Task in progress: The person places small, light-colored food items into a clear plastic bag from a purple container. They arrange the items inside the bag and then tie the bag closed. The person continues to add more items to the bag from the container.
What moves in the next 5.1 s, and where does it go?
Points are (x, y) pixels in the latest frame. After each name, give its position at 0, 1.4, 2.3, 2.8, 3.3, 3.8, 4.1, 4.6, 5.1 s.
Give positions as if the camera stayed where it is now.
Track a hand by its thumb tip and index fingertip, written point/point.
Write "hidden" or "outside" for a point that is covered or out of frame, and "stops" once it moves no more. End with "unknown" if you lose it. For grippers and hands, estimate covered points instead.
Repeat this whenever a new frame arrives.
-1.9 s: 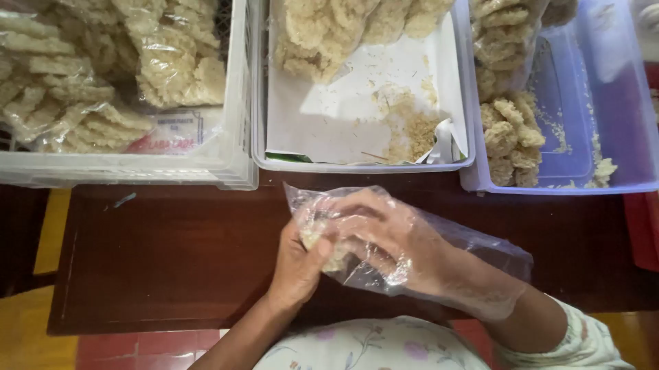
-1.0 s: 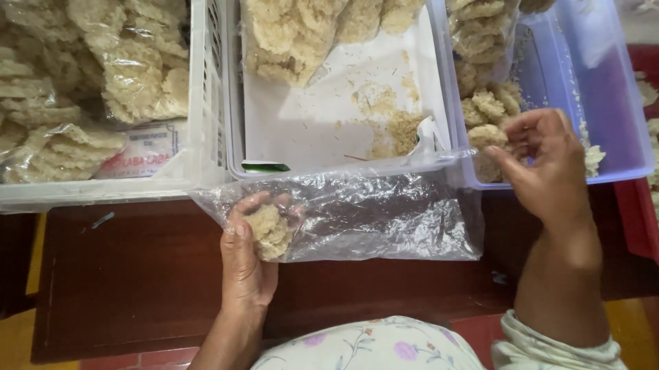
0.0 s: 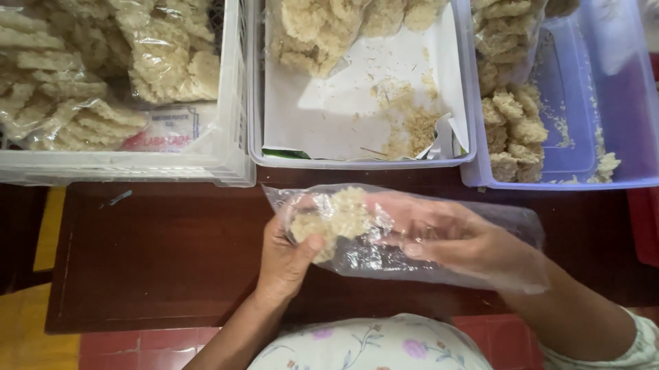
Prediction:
clear plastic bag: (407, 236) (377, 219) (383, 221) (403, 230) (394, 230) (391, 230) (392, 227) (394, 231) (392, 234)
stack of rice crackers: (311, 236) (287, 230) (300, 228) (316, 232) stops
round rice cracker: (348, 213) (274, 213) (287, 209) (316, 222) (316, 221) (315, 226) (314, 222) (318, 227) (316, 222)
round rice cracker: (528, 131) (528, 131) (481, 213) (369, 222) (364, 216) (355, 209) (363, 221) (358, 216) (353, 213)
left hand: (320, 238)/(315, 205) (276, 221)/(281, 188) (294, 223)/(295, 188) (331, 243)/(325, 199) (329, 240)/(326, 202) (331, 242)/(324, 199) (328, 236)/(321, 197) (333, 246)/(328, 202) (321, 234)/(319, 198)
right hand: (405, 250)/(364, 202) (534, 147)/(522, 148) (507, 228)/(484, 211) (387, 242)/(384, 224) (377, 247)/(374, 214) (378, 238)/(374, 213) (382, 236)/(385, 216) (380, 232)/(377, 219) (380, 230)/(383, 212)

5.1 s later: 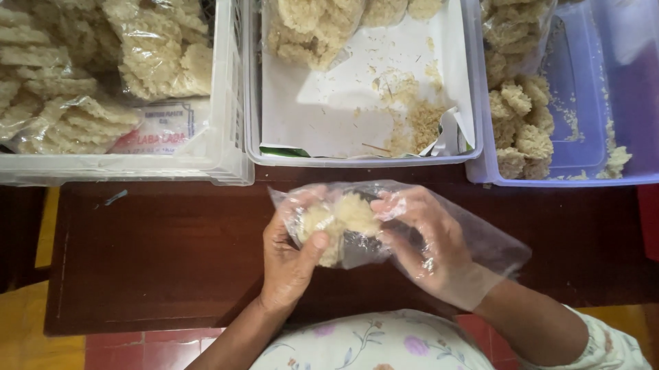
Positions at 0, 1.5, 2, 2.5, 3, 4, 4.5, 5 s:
clear plastic bag: (396, 234) (400, 250) (396, 229) (398, 222) (389, 212) (374, 240) (388, 237) (397, 245)
stack of rice crackers: (321, 234) (333, 243) (330, 242) (317, 242) (314, 237) (324, 251) (326, 250) (330, 259)
round rice cracker: (356, 214) (317, 226) (304, 223) (294, 215) (287, 213) (303, 224) (308, 225) hidden
round rice cracker: hidden (518, 98) (518, 98) (518, 98) (595, 120) (371, 241) (375, 234) (360, 234)
left hand: (323, 235)/(320, 196) (347, 242)/(332, 203) (329, 230)/(311, 194) (315, 221)/(304, 184) (298, 209)/(295, 183) (322, 230)/(318, 191) (326, 232)/(328, 197) (337, 218)/(342, 198)
right hand: (384, 230)/(387, 212) (368, 250)/(337, 234) (382, 241)/(355, 215) (512, 122)/(527, 87) (601, 143)/(623, 125) (383, 249)/(369, 226) (395, 243)/(373, 220) (382, 250)/(383, 234)

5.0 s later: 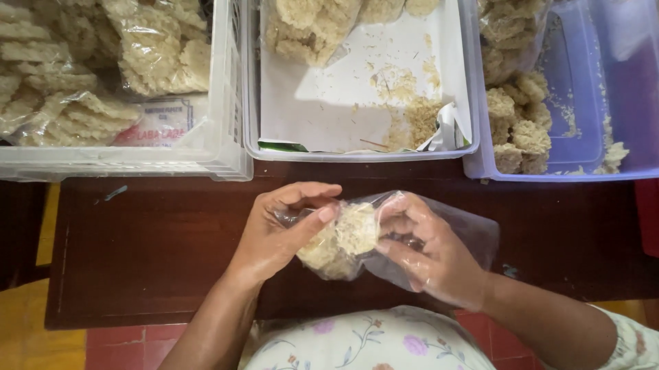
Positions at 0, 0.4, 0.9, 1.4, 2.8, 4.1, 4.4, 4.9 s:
clear plastic bag: (393, 238) (385, 244) (403, 243) (407, 248) (395, 232) (408, 220) (413, 223) (427, 226)
stack of rice crackers: (327, 253) (322, 252) (331, 256) (341, 257) (335, 235) (363, 244) (369, 248) (363, 225)
round rice cracker: (356, 227) (359, 230) (356, 240) (351, 249) (314, 223) (339, 220) (347, 222) (358, 206)
left hand: (334, 212)/(339, 193) (327, 202)/(326, 215) (350, 223)/(352, 219) (370, 213)/(382, 210) (343, 192)/(354, 194) (348, 187)/(356, 181) (321, 237)/(340, 213) (332, 185)/(328, 166)
right hand: (379, 244)/(380, 228) (374, 243)/(379, 227) (373, 241)/(360, 225) (374, 256)/(364, 216) (371, 225)/(344, 215) (373, 225)/(359, 200) (383, 225)/(379, 211) (391, 218)/(400, 201)

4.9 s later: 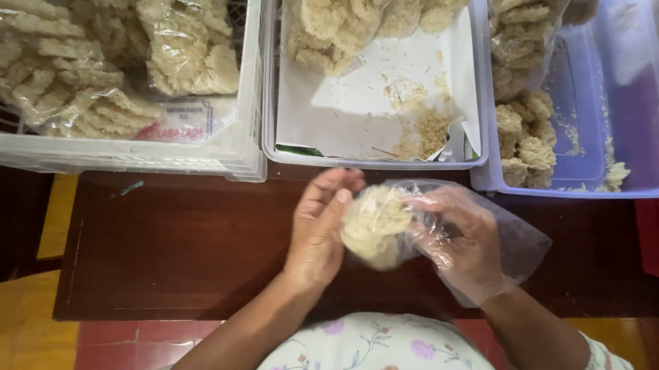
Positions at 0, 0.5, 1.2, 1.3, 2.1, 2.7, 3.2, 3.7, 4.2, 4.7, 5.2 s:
clear plastic bag: (438, 234) (432, 236) (455, 212) (454, 217) (431, 207) (414, 208) (394, 184) (387, 271) (419, 219) (399, 161) (441, 154)
stack of rice crackers: (374, 230) (365, 232) (380, 225) (379, 224) (358, 217) (364, 225) (363, 219) (370, 220) (366, 230) (385, 207) (401, 206)
round rice cracker: (375, 211) (358, 219) (366, 211) (364, 208) (353, 213) hidden hidden hidden hidden hidden hidden
left hand: (346, 190)/(342, 172) (302, 177)/(365, 189) (364, 248)/(370, 187) (371, 249)/(367, 185) (376, 240)/(363, 193) (352, 216)/(363, 207) (357, 212)/(353, 189) (366, 246)/(363, 189) (357, 215)/(360, 189) (391, 154)/(431, 109) (386, 116)/(433, 128)
right hand: (402, 225)/(412, 209) (391, 235)/(386, 215) (422, 216)/(391, 203) (421, 216)/(384, 201) (418, 203)/(366, 212) (495, 192)/(457, 198) (387, 258)/(400, 171) (389, 243)/(388, 206) (381, 240)/(379, 205) (390, 216)/(387, 181) (477, 143)/(517, 157)

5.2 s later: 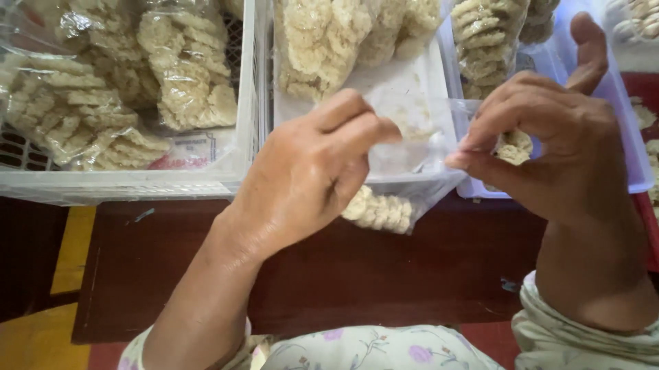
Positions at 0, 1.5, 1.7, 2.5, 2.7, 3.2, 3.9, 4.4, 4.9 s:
clear plastic bag: (407, 164) (374, 189) (378, 204) (391, 141) (394, 144) (393, 146) (392, 197) (397, 191) (401, 145)
stack of rice crackers: (378, 211) (365, 198) (367, 206) (356, 183) (359, 182) (360, 183) (384, 194) (379, 192) (372, 180)
left hand: (355, 136)/(394, 143) (375, 153)/(409, 146) (372, 159)/(367, 176) (331, 111)/(349, 129) (334, 116)/(357, 128) (340, 114)/(365, 124) (362, 151)/(382, 163) (371, 144)/(386, 148) (323, 126)/(360, 138)
right hand: (439, 153)/(472, 162) (411, 163)/(420, 185) (375, 175)/(383, 192) (519, 107)/(492, 112) (485, 168)/(489, 147) (542, 96)/(537, 82) (398, 153)/(405, 185) (417, 148)/(428, 188) (527, 108)/(522, 105)

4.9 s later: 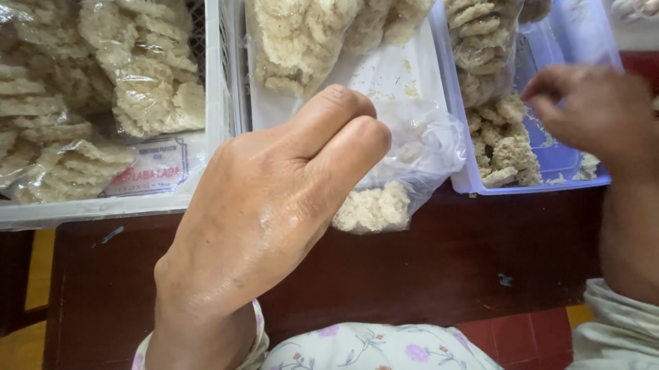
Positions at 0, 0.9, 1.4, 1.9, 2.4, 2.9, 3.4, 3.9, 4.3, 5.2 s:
clear plastic bag: (407, 166) (405, 192) (397, 192) (390, 193) (399, 164) (395, 166) (407, 206) (401, 203) (397, 201) (419, 156)
stack of rice crackers: (373, 210) (374, 215) (368, 216) (363, 217) (367, 210) (366, 210) (378, 226) (380, 219) (382, 214) (381, 208)
round rice cracker: hidden hidden hidden hidden (509, 156) (542, 138) (404, 142) hidden hidden hidden
left hand: (310, 142)/(357, 160) (357, 146)/(378, 173) (364, 181)/(382, 199) (351, 164)/(365, 165) (308, 138)/(333, 176) (343, 138)/(350, 153) (355, 171)/(380, 183) (378, 188)/(388, 200) (366, 164)/(402, 151) (310, 152)/(372, 170)

